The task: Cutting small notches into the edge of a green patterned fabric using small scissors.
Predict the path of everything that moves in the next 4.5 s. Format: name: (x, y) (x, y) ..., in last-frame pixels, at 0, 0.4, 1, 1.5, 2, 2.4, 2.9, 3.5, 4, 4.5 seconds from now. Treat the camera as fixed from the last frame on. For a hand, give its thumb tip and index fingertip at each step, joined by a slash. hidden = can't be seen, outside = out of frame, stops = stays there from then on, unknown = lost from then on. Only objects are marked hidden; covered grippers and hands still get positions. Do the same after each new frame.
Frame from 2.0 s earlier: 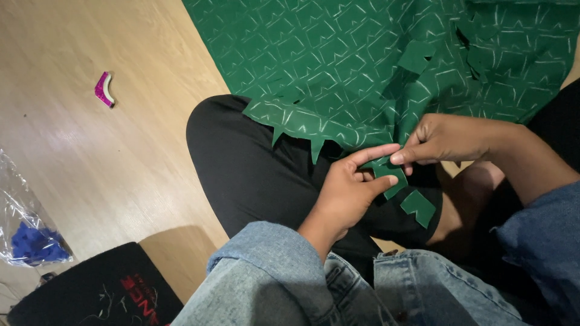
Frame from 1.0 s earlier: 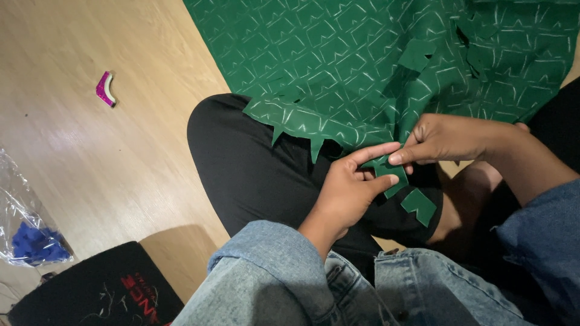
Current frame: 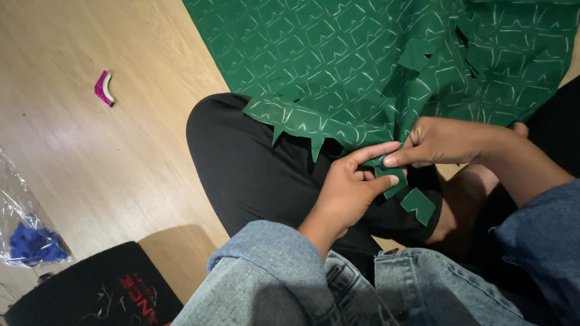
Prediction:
right hand: (385, 163)/(428, 164) (386, 165)/(427, 168) (389, 166)/(415, 177) (386, 168)/(429, 165) (386, 167)/(433, 160) (387, 167)/(432, 159) (386, 168)/(432, 159) (383, 170)/(431, 161) (380, 171)/(427, 162) (399, 160)/(422, 180)

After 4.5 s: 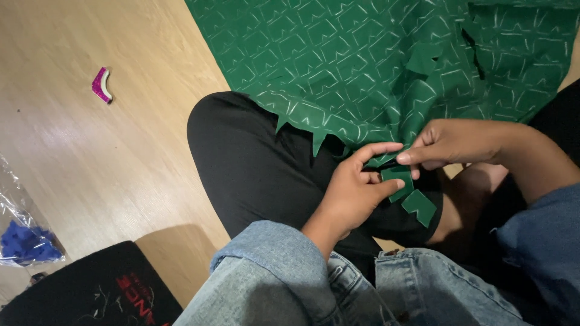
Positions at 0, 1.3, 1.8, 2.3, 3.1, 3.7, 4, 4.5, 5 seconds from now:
green patterned fabric sheet: (381, 67) (380, 56) (379, 56) (378, 54) (373, 70) (361, 85) (359, 88) (358, 97) (367, 97)
small black scissors: (399, 160) (423, 152) (433, 140) (417, 130) (406, 115) (413, 147) (426, 151) (427, 152) (425, 156)
left hand: (402, 184)/(402, 148) (401, 166)/(394, 147) (398, 160)/(396, 137) (403, 163)/(406, 143) (373, 158)/(360, 119) (351, 173)/(346, 134) (336, 157)/(321, 124) (344, 186)/(280, 152) (354, 192)/(305, 177)
right hand: (399, 161)/(422, 181) (413, 174)/(405, 176) (422, 154)/(422, 171) (413, 126)/(411, 139) (403, 115)/(406, 117) (393, 152)/(393, 156) (489, 167)/(412, 160) (442, 157)/(414, 165) (411, 169)/(416, 177)

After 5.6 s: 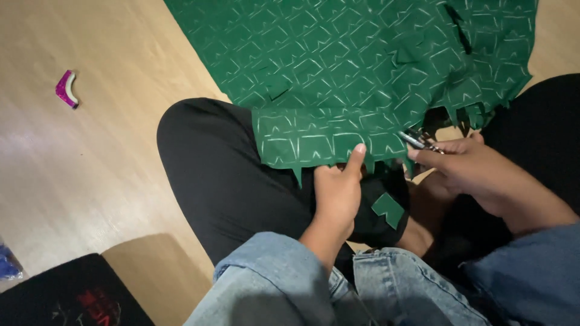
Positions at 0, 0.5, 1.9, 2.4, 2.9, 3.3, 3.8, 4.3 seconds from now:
small black scissors: (420, 142) (439, 141) hidden hidden hidden hidden (389, 162) (401, 161)
left hand: (361, 147)/(355, 170) (372, 151)/(370, 160) (361, 151)/(362, 159) (360, 150)/(362, 158) (362, 148)/(362, 157) (364, 149)/(369, 159) (365, 149)/(371, 159) (368, 148)/(379, 162)
right hand: (409, 153)/(413, 169) (444, 135)/(425, 142) (401, 147)/(409, 167) (397, 153)/(409, 171) (393, 153)/(403, 172) (395, 156)/(407, 173) (394, 158)/(411, 175) (405, 158)/(416, 189)

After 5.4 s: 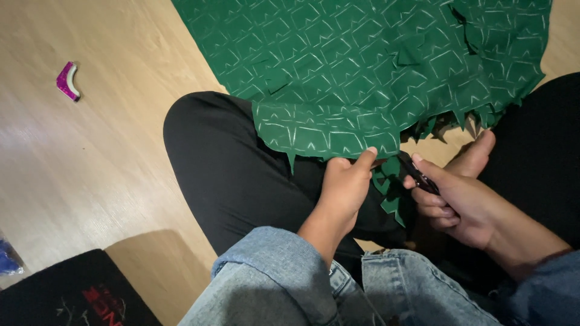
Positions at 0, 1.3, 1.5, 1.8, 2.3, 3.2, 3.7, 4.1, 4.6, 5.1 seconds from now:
small black scissors: (417, 174) (412, 169) (411, 168) (411, 168) (410, 167) stops
left hand: (373, 149)/(347, 178) (374, 148)/(349, 179) (374, 148)/(351, 179) (374, 149)/(349, 179) (375, 149)/(352, 180) (374, 149)/(353, 179) (375, 149)/(353, 179) (374, 149)/(351, 179) (375, 149)/(351, 178) (383, 140)/(374, 152)
right hand: (414, 154)/(408, 184) (411, 152)/(408, 179) (410, 151)/(407, 179) (407, 149)/(406, 178) (409, 147)/(406, 178) (411, 144)/(402, 177) (408, 142)/(403, 174) (417, 140)/(404, 175) (404, 145)/(402, 173) (403, 141)/(403, 172)

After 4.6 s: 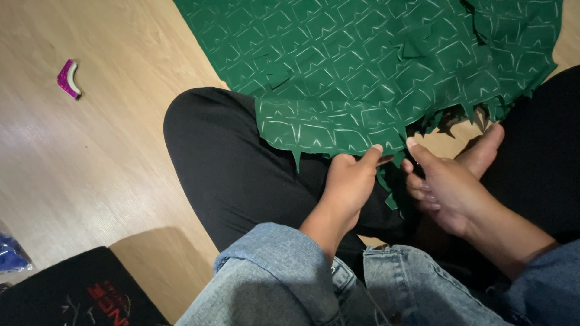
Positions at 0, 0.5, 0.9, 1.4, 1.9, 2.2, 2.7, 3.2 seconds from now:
small black scissors: (412, 160) (412, 160) (415, 154) (418, 154) (429, 159) (422, 160) (417, 160) (422, 161)
left hand: (379, 145)/(355, 174) (388, 136)/(379, 148) (389, 140)/(380, 157) (391, 142)/(387, 161) (391, 141)/(391, 163) (392, 142)/(391, 157) (394, 142)/(391, 160) (399, 153)/(407, 142)
right hand: (409, 140)/(407, 168) (408, 136)/(408, 167) (413, 129)/(407, 162) (417, 132)/(402, 161) (429, 136)/(411, 174) (429, 135)/(409, 177) (415, 135)/(412, 170) (432, 129)/(413, 167)

